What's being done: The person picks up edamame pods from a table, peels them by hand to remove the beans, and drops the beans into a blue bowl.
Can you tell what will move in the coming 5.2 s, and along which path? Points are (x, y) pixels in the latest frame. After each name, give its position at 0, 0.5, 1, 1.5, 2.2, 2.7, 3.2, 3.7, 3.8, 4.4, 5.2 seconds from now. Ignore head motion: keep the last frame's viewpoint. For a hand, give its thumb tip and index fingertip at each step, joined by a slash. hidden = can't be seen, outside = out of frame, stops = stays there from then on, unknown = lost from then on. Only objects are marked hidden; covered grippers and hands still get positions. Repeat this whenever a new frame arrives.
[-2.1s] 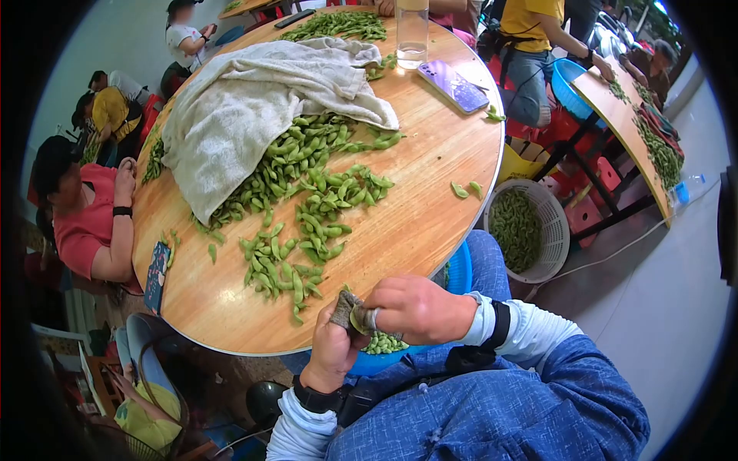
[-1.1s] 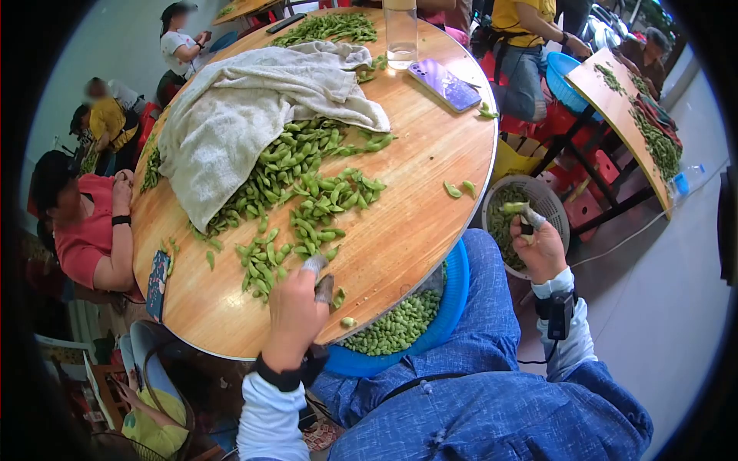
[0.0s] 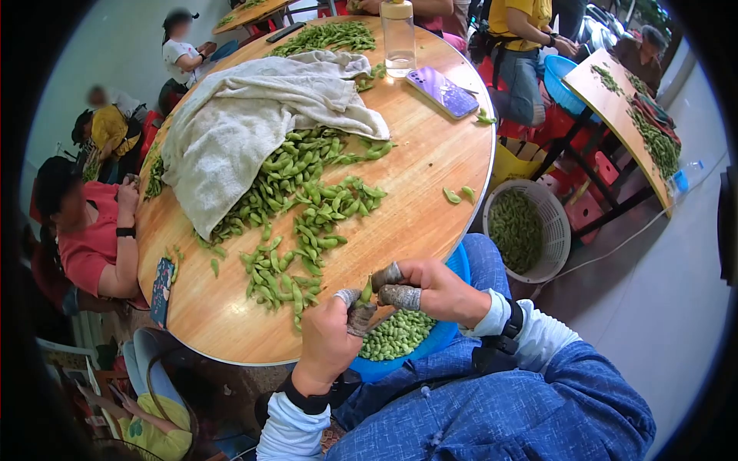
green edamame pod: (367, 290) (377, 294) (371, 299) (371, 293) (388, 293) hidden hidden hidden hidden hidden hidden
left hand: (371, 308)/(359, 299) (370, 314)/(363, 304) (368, 321)/(364, 309) (364, 311)/(363, 311) (348, 324)/(354, 307) (347, 309)/(342, 304) (351, 305)/(348, 291) (353, 340)/(346, 329) (312, 314)/(301, 307) (297, 305)/(292, 299) (313, 297)/(306, 289)
right hand: (384, 294)/(372, 289) (389, 295)/(381, 299) (380, 298)/(374, 301) (376, 306)/(368, 308) (403, 292)/(399, 286) (450, 276)/(443, 259) (386, 281)/(378, 273) (532, 212)/(528, 211) (521, 215)/(516, 213) (384, 297)/(380, 288) (362, 297)/(355, 281)

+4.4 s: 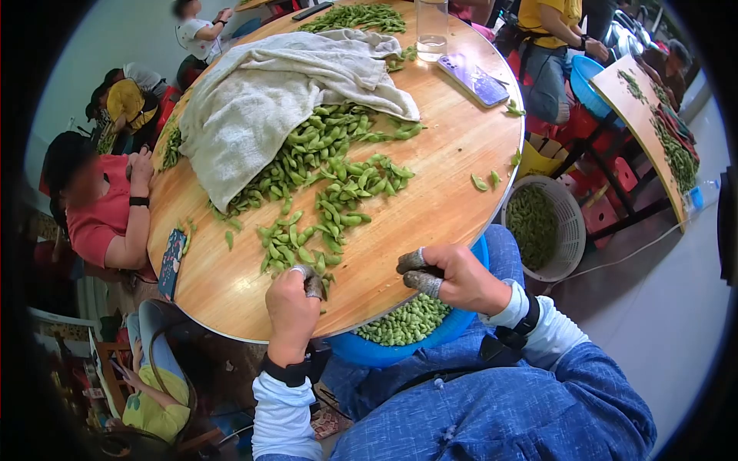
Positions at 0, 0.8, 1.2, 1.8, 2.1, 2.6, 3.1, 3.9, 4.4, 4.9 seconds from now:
green edamame pod: hidden hidden hidden hidden hidden (362, 279) (376, 281) (386, 284) (384, 282) (381, 294)
left hand: (315, 282)/(310, 276) (334, 275)/(327, 266) (356, 286)/(349, 275) (329, 268)/(319, 257) (341, 277)/(330, 266) (350, 277)/(342, 266) (363, 289)/(360, 278) (372, 291)/(369, 283) (391, 296)/(378, 278) (368, 283)/(382, 293)
right hand: (409, 279)/(405, 269) (387, 278)/(380, 260) (381, 284)/(373, 271) (378, 294)/(365, 275) (379, 278)/(372, 266) (367, 280)/(361, 276) (390, 285)/(381, 285) (397, 288)/(388, 288) (396, 282)/(390, 284) (396, 298)/(386, 292)

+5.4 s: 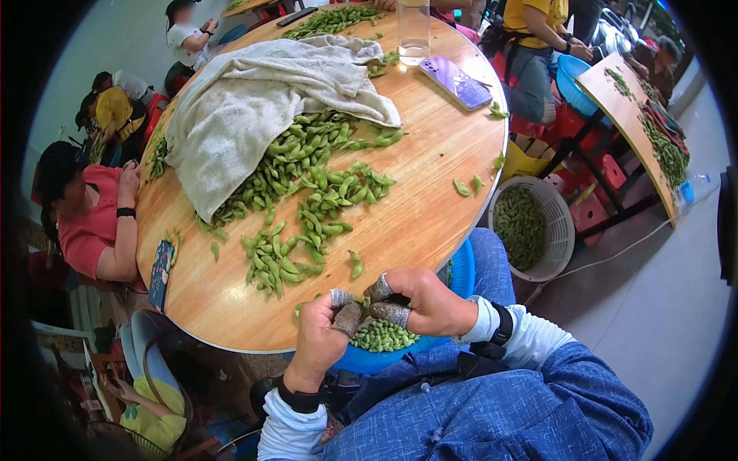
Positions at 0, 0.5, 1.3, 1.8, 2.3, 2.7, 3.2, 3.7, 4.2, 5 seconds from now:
green edamame pod: (364, 308) (372, 294) (465, 279) hidden hidden hidden hidden hidden hidden hidden
green edamame pod: hidden hidden hidden hidden hidden hidden hidden hidden (332, 295) (369, 299)
left hand: (358, 305)/(364, 305) (366, 311)/(364, 307) (429, 314)/(428, 301) (281, 331)/(274, 319) (280, 329)/(281, 316) (276, 329)/(274, 315) (330, 337)/(328, 330) (289, 290)/(291, 279) (327, 302)/(324, 293) (370, 315)/(365, 304)
right hand: (388, 309)/(376, 303) (384, 293)/(377, 291) (470, 286)/(452, 276) (404, 292)/(394, 266) (356, 310)/(338, 300) (328, 332)/(314, 322) (544, 185)/(539, 169) (428, 284)/(420, 270) (379, 296)/(369, 284) (387, 303)/(374, 302)

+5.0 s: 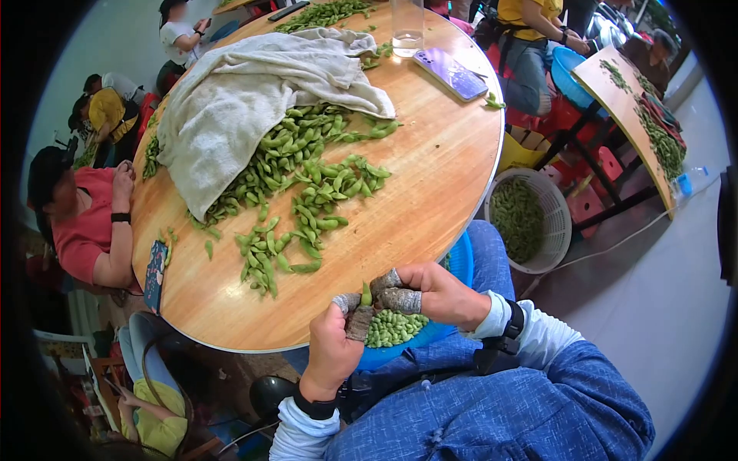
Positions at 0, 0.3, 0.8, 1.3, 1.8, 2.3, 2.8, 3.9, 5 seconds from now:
green edamame pod: (367, 295) (368, 297) (371, 298) (371, 297) (361, 306) (370, 313) (375, 321) hidden hidden
green edamame pod: (306, 267) (306, 267) (306, 267) (306, 267) (306, 267) (306, 267) (306, 267) (291, 291) (371, 306)
left hand: (368, 311)/(362, 300) (362, 314)/(357, 303) (366, 314)/(362, 305) (373, 311)/(361, 302) (339, 298)/(359, 302) (375, 321)/(373, 319) (369, 331)/(382, 319) (312, 289)/(304, 279) (381, 322)/(376, 315)
right hand: (385, 299)/(372, 298) (380, 300)/(369, 299) (382, 300)/(371, 298) (381, 300)/(373, 302) (382, 306)/(369, 306) (395, 318)/(389, 310) (394, 326)/(392, 318) (390, 293)/(377, 273) (386, 309)/(375, 307)

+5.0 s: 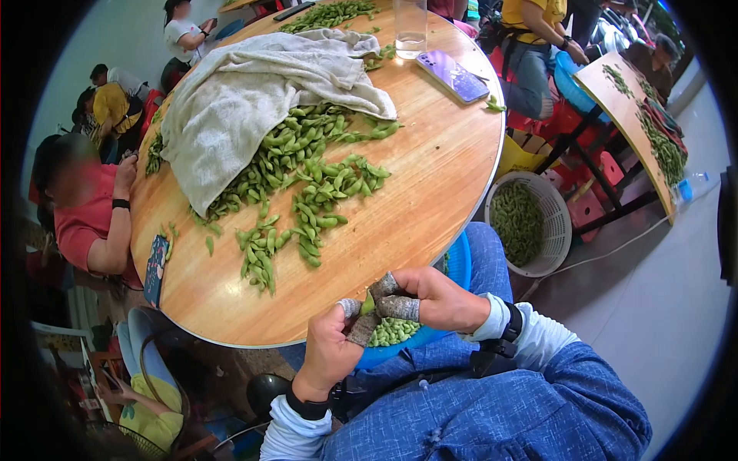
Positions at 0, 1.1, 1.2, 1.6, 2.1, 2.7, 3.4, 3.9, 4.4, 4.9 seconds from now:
green edamame pod: (368, 303) (365, 303) (366, 305) (369, 321) hidden hidden hidden hidden hidden hidden
green edamame pod: hidden hidden hidden hidden hidden (351, 287) (368, 302) (366, 295) (366, 293) (357, 301)
left hand: (377, 319)/(373, 312) (362, 308)/(360, 301) (363, 313)/(362, 304) (379, 328)/(379, 312) (285, 251)/(274, 242) (344, 304)/(353, 298) (365, 320)/(366, 312) (375, 307)/(360, 298) (362, 304)/(362, 295) (354, 305)/(363, 294)
right hand: (383, 306)/(372, 304) (379, 307)/(370, 307) (379, 311)/(374, 309) (391, 324)/(389, 314) (510, 239)/(508, 233) (379, 290)/(359, 281) (380, 296)/(374, 305) (376, 295)/(369, 300) (376, 293)/(370, 296) (382, 309)/(371, 298)

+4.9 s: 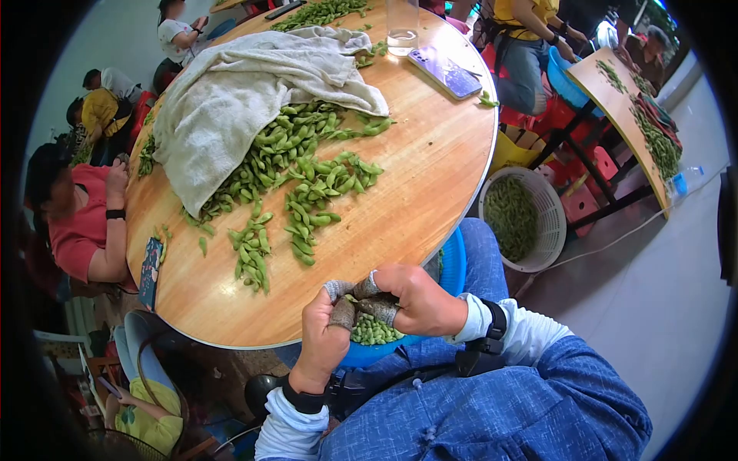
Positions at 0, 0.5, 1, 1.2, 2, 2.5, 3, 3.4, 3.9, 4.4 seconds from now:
green edamame pod: (352, 300) (365, 278) (368, 294) (369, 292) (488, 188) hidden hidden hidden hidden hidden
shelled green bean: hidden hidden hidden hidden (336, 296) (366, 306) (373, 307) (363, 299) (364, 296) hidden
left hand: (349, 303)/(358, 292) (364, 297)/(363, 288) (366, 302)/(374, 301) (362, 301)/(373, 298) (324, 292)/(347, 302) (369, 314)/(362, 301) (377, 314)/(367, 301) (366, 309)/(366, 303) (357, 297)/(352, 294) (354, 295)/(350, 291)
right hand: (377, 306)/(366, 296) (380, 272)/(372, 276) (382, 289)/(366, 287) (381, 287)/(365, 283) (502, 190)/(489, 187) (389, 301)/(376, 300) (384, 300)/(376, 300) (373, 299)/(370, 300) (373, 296)/(365, 292) (371, 292)/(367, 286)

